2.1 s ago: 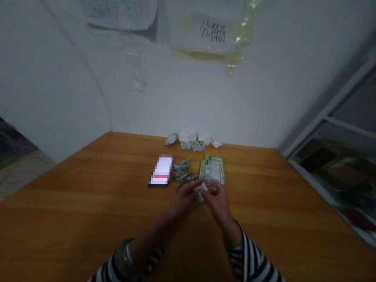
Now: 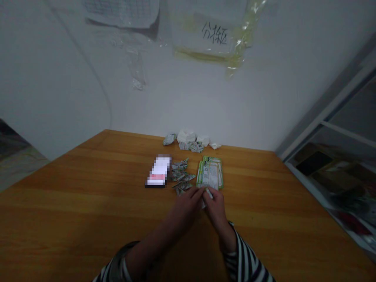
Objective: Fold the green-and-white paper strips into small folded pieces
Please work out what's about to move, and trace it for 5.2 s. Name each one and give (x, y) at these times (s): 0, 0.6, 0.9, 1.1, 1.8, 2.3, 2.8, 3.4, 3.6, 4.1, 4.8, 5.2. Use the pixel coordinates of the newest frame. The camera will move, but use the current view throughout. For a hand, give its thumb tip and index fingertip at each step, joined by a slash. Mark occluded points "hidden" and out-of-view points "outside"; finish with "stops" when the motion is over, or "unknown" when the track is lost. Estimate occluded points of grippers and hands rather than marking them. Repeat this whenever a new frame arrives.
small folded green-and-white paper: (206, 197) (200, 195) (198, 193) (200, 191) (200, 194) (200, 196) (200, 195) (198, 191) (199, 191) (200, 191) (201, 190) (198, 195)
left hand: (199, 199)/(206, 188) (196, 194)/(197, 197) (196, 194)/(199, 194) (197, 192)/(202, 189) (196, 193)/(198, 196) (197, 196)/(200, 198) (197, 194)/(201, 191) (195, 192)/(197, 187) (195, 194)/(198, 189) (196, 189)/(198, 189) (197, 186)/(195, 183) (198, 189)/(197, 191)
right hand: (202, 190)/(201, 196) (202, 191)/(198, 197) (202, 191)/(194, 190) (206, 189)/(200, 183) (205, 196)/(200, 191) (203, 196)/(199, 193) (203, 197)/(201, 188) (205, 195)/(199, 189) (204, 195)/(200, 191) (205, 192)/(203, 191) (208, 187)/(210, 186) (201, 191)/(203, 182)

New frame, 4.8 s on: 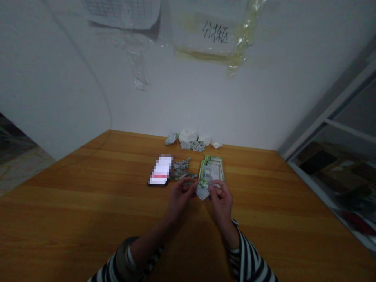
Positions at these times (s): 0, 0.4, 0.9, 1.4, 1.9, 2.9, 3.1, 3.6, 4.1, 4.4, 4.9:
small folded green-and-white paper: (203, 190) (199, 194) (201, 193) (202, 194) (204, 189) (195, 198) (202, 187) stops
left hand: (199, 185)/(196, 183) (199, 188)/(199, 190) (200, 191)/(200, 185) (199, 194)/(199, 183) (196, 189)/(197, 180) (197, 186)/(195, 183) (195, 182)/(195, 179) (198, 190)/(202, 189) (200, 187)/(200, 188) (200, 187)/(199, 191) (202, 189)/(197, 184)
right hand: (210, 187)/(212, 185) (203, 190)/(205, 182) (205, 187)/(198, 190) (202, 189)/(199, 191) (205, 191)/(204, 181) (198, 198)/(196, 195) (205, 188)/(204, 192) (205, 189)/(203, 189) (205, 188)/(205, 192) (206, 187)/(206, 192) (206, 188)/(214, 186)

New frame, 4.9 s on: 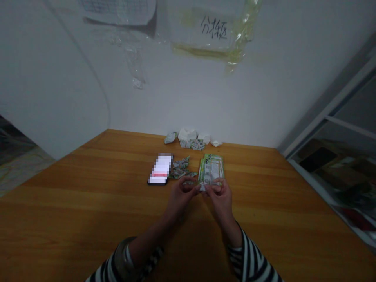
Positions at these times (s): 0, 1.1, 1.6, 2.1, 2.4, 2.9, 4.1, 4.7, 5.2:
left hand: (202, 187)/(196, 182) (195, 189)/(201, 177) (202, 191)/(206, 197) (205, 197)/(207, 188) (201, 191)/(206, 186) (200, 186)/(202, 184) (199, 190)/(196, 190) (199, 192)/(203, 190) (200, 192)/(206, 188)
right hand: (205, 186)/(213, 184) (207, 185)/(205, 180) (205, 184)/(200, 179) (201, 193)/(198, 180) (205, 193)/(199, 184) (205, 188)/(200, 189) stops

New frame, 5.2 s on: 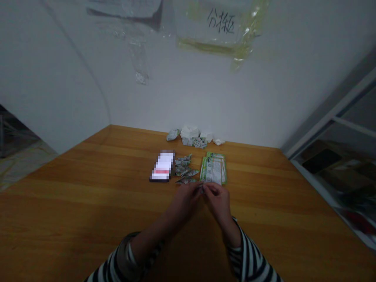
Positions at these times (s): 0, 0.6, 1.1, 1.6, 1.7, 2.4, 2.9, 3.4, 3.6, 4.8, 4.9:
left hand: (202, 190)/(207, 186) (197, 180)/(200, 177) (200, 190)/(199, 189) (200, 190)/(199, 190) (200, 190)/(198, 190) (196, 185)/(193, 190) (197, 187)/(197, 193) (199, 190)/(198, 190) (203, 194)/(203, 181) (199, 188)/(198, 187) (200, 189)/(198, 185)
right hand: (203, 186)/(202, 187) (212, 183)/(208, 184) (213, 184)/(207, 184) (204, 192)/(201, 190) (204, 190)/(202, 191) (209, 188)/(211, 184) (214, 189)/(208, 188) (212, 187)/(209, 187) (212, 188)/(208, 190) (206, 189)/(207, 180) (205, 189)/(205, 181)

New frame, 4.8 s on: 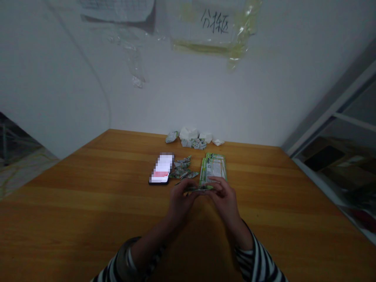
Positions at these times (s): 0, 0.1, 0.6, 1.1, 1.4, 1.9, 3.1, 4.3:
small folded green-and-white paper: (200, 188) (200, 188) (203, 185) (204, 189) (202, 190) (202, 188) (184, 196) hidden
green-and-white printed paper sheet: (214, 168) (214, 168) (214, 168) (214, 168) (214, 168) (214, 168) (212, 172) (196, 177)
left hand: (199, 191)/(198, 189) (200, 191)/(198, 187) (202, 190)/(201, 179) (201, 193)/(204, 184) (200, 192)/(202, 183) (198, 188)/(202, 177) (185, 198)/(183, 193) (196, 183)/(196, 184)

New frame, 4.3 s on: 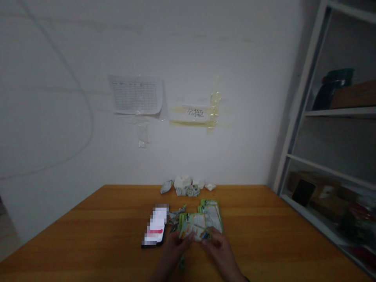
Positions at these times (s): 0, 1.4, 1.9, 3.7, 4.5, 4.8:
green-and-white printed paper sheet: (193, 226) (200, 238) (200, 238) (195, 241) (200, 228) (201, 231)
right hand: (203, 240)/(202, 242) (207, 238)/(206, 238) (207, 239)/(207, 240) (207, 238)/(200, 233) (206, 239)/(206, 243) (205, 238)/(211, 249)

